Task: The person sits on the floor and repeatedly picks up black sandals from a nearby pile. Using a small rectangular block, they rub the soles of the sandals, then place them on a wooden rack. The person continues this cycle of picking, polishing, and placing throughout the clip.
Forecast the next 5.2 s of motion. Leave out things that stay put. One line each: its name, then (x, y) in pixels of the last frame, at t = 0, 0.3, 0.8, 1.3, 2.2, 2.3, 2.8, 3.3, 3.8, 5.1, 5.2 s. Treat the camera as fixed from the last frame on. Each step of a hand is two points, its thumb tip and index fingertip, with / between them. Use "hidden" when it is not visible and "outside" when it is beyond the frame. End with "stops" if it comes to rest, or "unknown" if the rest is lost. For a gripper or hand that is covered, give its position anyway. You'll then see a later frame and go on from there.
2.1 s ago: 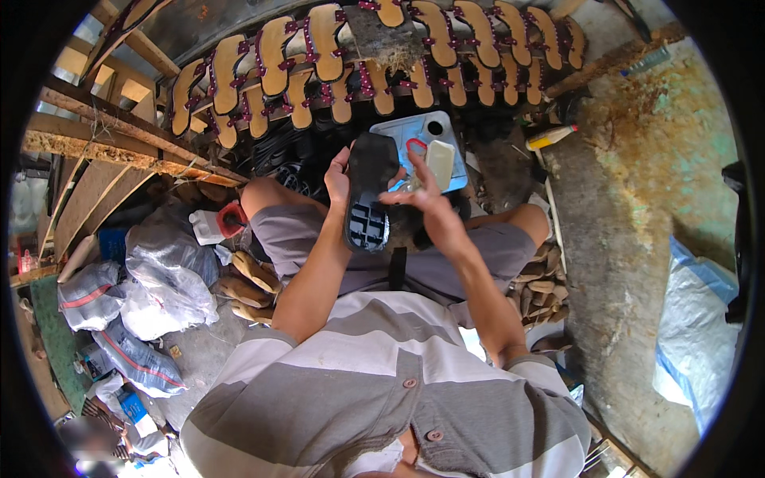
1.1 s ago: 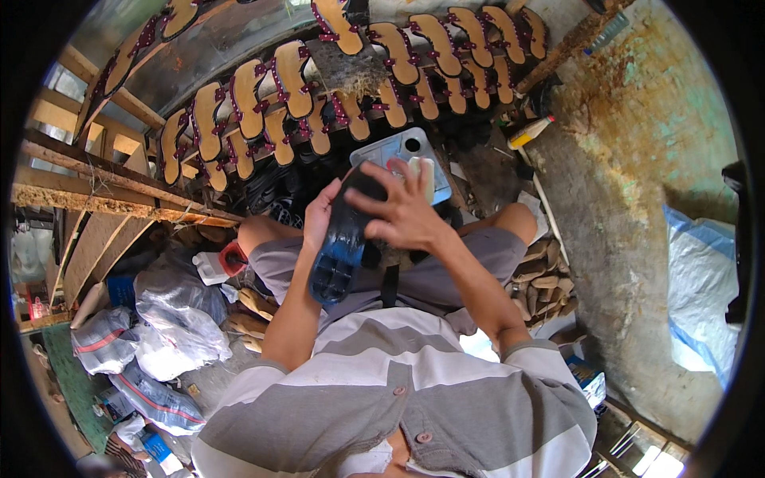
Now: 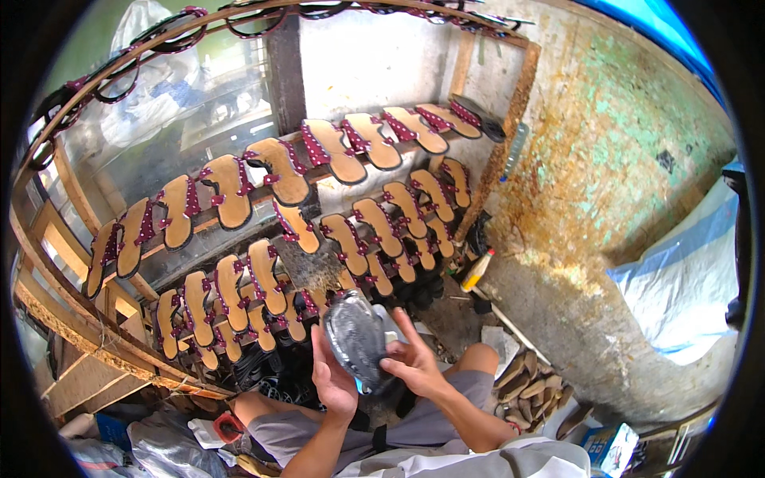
black rubber sandal sole: (356, 342) (394, 297) (353, 235) (283, 153) hidden hidden hidden hidden hidden hidden hidden
black rubber sandal sole: hidden hidden hidden hidden (278, 439) (271, 442) (236, 406) (300, 363) (270, 399) (331, 414) (327, 414)
left hand: (315, 362)/(316, 325) (310, 377)/(313, 370) (280, 405)/(283, 398) (271, 408)/(276, 401) (290, 430)/(288, 444) (272, 431)/(275, 438) (240, 416)/(231, 384) (269, 350)/(298, 327) (238, 363)/(269, 327) (310, 382)/(327, 346) (304, 385)/(320, 347)
right hand: (382, 363)/(402, 310) (416, 320)/(437, 269) (372, 231)/(377, 180) (283, 140)/(295, 126) (398, 359)/(397, 333) (394, 367)/(402, 343) (391, 357)/(402, 353) (363, 359)/(336, 368) (334, 377)/(338, 335) (331, 397)/(330, 366) (332, 392)/(335, 359)

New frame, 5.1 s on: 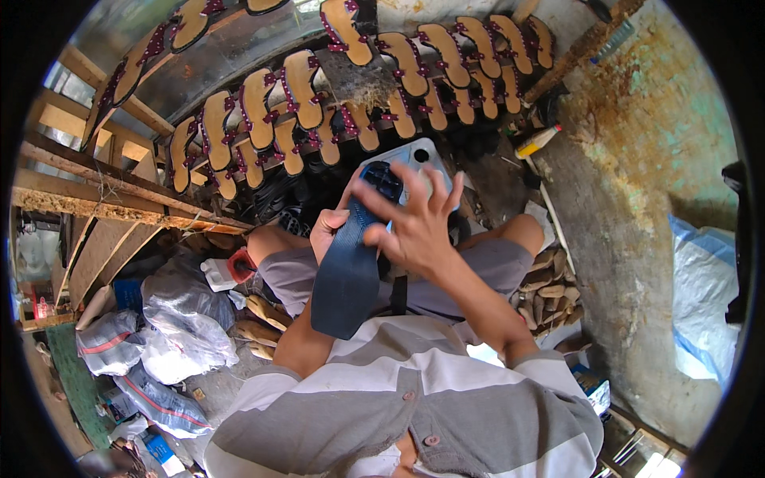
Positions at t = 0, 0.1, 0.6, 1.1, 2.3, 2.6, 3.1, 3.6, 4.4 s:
black rubber sandal sole: (354, 253) (349, 253) (350, 245) (359, 226) (352, 203) (334, 227) (359, 251) (358, 247) (351, 218)
left hand: (336, 208)/(365, 166) (327, 211)/(356, 166) (343, 220)/(359, 208) (367, 236)/(353, 211) (359, 205)/(346, 177) (371, 238)/(351, 196) (339, 222)/(388, 207) (333, 222)/(363, 192) (319, 194)/(351, 163)
right hand: (359, 231)/(365, 190) (362, 224)/(373, 182) (374, 257)/(376, 204) (424, 208)/(434, 201) (429, 235)/(399, 241) (404, 217)/(426, 169) (424, 201)/(404, 187) (418, 195)/(396, 192) (393, 274)/(378, 255)

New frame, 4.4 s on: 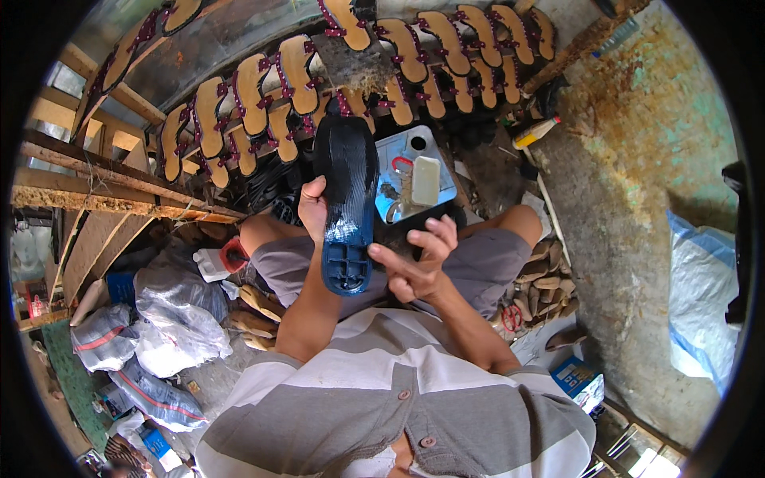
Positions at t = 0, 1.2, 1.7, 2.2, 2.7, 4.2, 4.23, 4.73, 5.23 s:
black rubber sandal sole: (347, 206) (364, 236) (351, 231) (346, 216) (345, 199) (369, 196) (373, 195) outside outside
left hand: (313, 181)/(347, 149) (350, 198)/(363, 171) (337, 189)/(356, 166) (319, 176)/(354, 161) (318, 162)/(333, 150) (300, 199)/(299, 159) (297, 199)/(302, 164) (297, 226)/(309, 218) (297, 226)/(307, 221)
right hand: (390, 264)/(374, 244) (401, 198)/(386, 188) (381, 231)/(367, 208) (343, 258)/(332, 228) (328, 287)/(317, 247) (382, 212)/(410, 150) (386, 208)/(413, 144) outside outside

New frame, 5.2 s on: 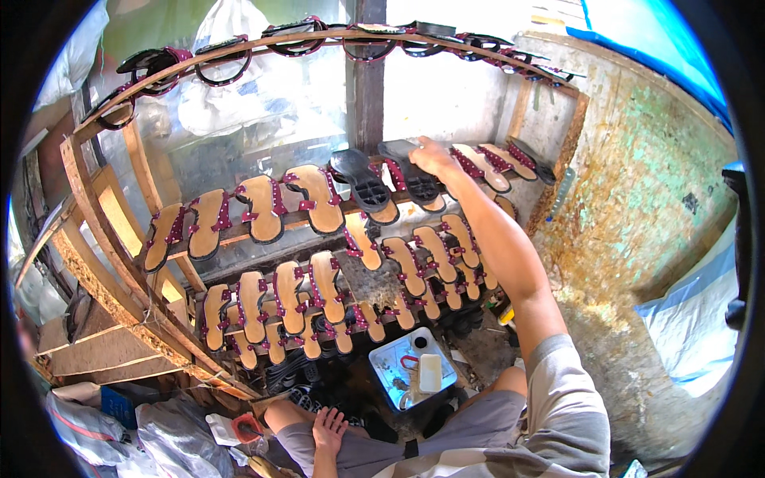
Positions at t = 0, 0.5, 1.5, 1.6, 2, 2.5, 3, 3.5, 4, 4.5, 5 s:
black rubber sandal sole: (411, 171) (403, 175) (419, 191) (419, 191) hidden hidden hidden hidden hidden hidden hidden
black rubber sandal sole: hidden hidden (302, 437) (302, 437) (298, 437) (288, 453) (281, 451) hidden hidden hidden hidden
black rubber sandal sole: hidden hidden hidden hidden hidden (307, 461) (307, 461) (299, 448) (252, 454) (383, 364) (358, 343)
left hand: (318, 411)/(325, 408) (320, 411)/(326, 406) (253, 467)/(257, 466) (280, 473)/(284, 474) (314, 436)/(312, 451) (315, 463)/(293, 467) (329, 470)/(303, 468) (321, 464)/(291, 466) (230, 444)/(236, 437) (334, 340)/(362, 320) (302, 338)/(325, 298)
right hand: (414, 156)/(417, 144) (407, 162)/(413, 141) (424, 393)/(424, 376) (422, 392)/(422, 376) (431, 403)/(430, 389) (423, 409)/(424, 396) (427, 416)/(425, 403) (440, 401)/(445, 382) (428, 385)/(438, 374) (437, 359)/(407, 369) (418, 402)/(399, 385)

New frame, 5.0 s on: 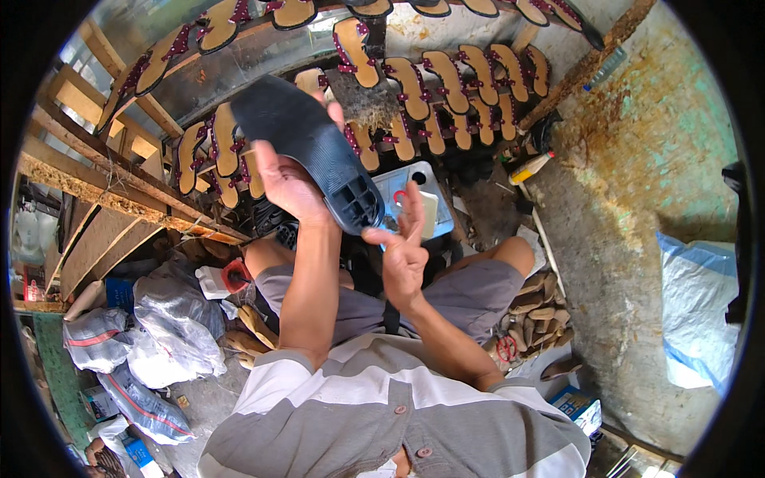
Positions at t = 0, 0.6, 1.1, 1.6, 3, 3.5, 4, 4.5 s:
black rubber sandal sole: (311, 153) (346, 250) (363, 242) (363, 257) (366, 245) (381, 258) (383, 239) (370, 223)
left hand: (247, 154)/(281, 102) (315, 221)/(368, 200) (332, 224)/(364, 181) (337, 231)/(361, 186) (377, 263)/(375, 239) (381, 273)/(384, 241) (373, 243)/(373, 215) (351, 217)/(345, 199)
right hand: (390, 246)/(370, 220) (405, 220)/(395, 193) (397, 235)/(384, 206) (360, 251)/(366, 208) (429, 218)/(394, 230) (411, 237)/(391, 227) (424, 261)/(395, 254) (426, 271)/(401, 259)

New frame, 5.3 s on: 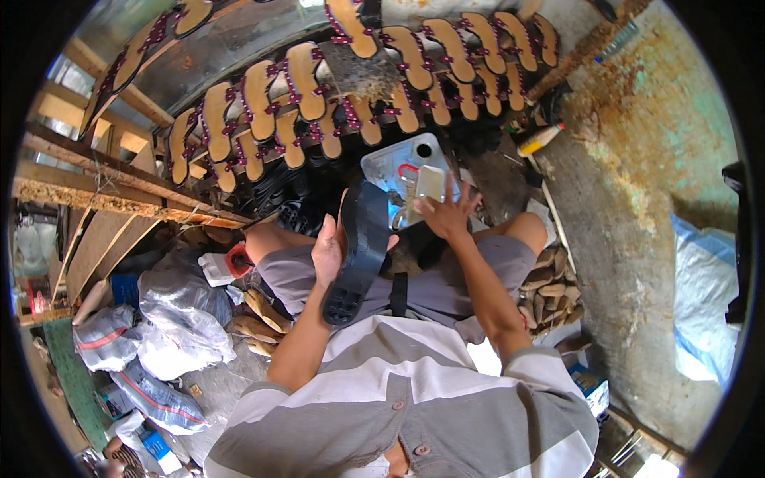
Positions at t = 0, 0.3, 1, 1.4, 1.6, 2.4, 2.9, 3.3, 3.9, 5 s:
black rubber sandal sole: (359, 251) (365, 251) (361, 247) (374, 240) (370, 222) (353, 230) (355, 243) (340, 208) (313, 212) (356, 243)
left hand: (330, 216)/(356, 193) (341, 224)/(381, 201) (322, 218)/(364, 188) (330, 206)/(367, 190) (325, 188)/(360, 167) (335, 192)/(352, 163) (335, 204)/(355, 174) (308, 181)/(315, 158) (281, 186)/(289, 164) (329, 201)/(353, 174)
right hand: (416, 205)/(431, 197) (447, 179)/(422, 195) (443, 178)/(397, 181) (415, 185)/(390, 174) (407, 228)/(381, 210) (373, 263)/(366, 215) (360, 227)/(357, 189) (340, 296)/(328, 255) (420, 192)/(428, 190) (378, 214)/(363, 192)

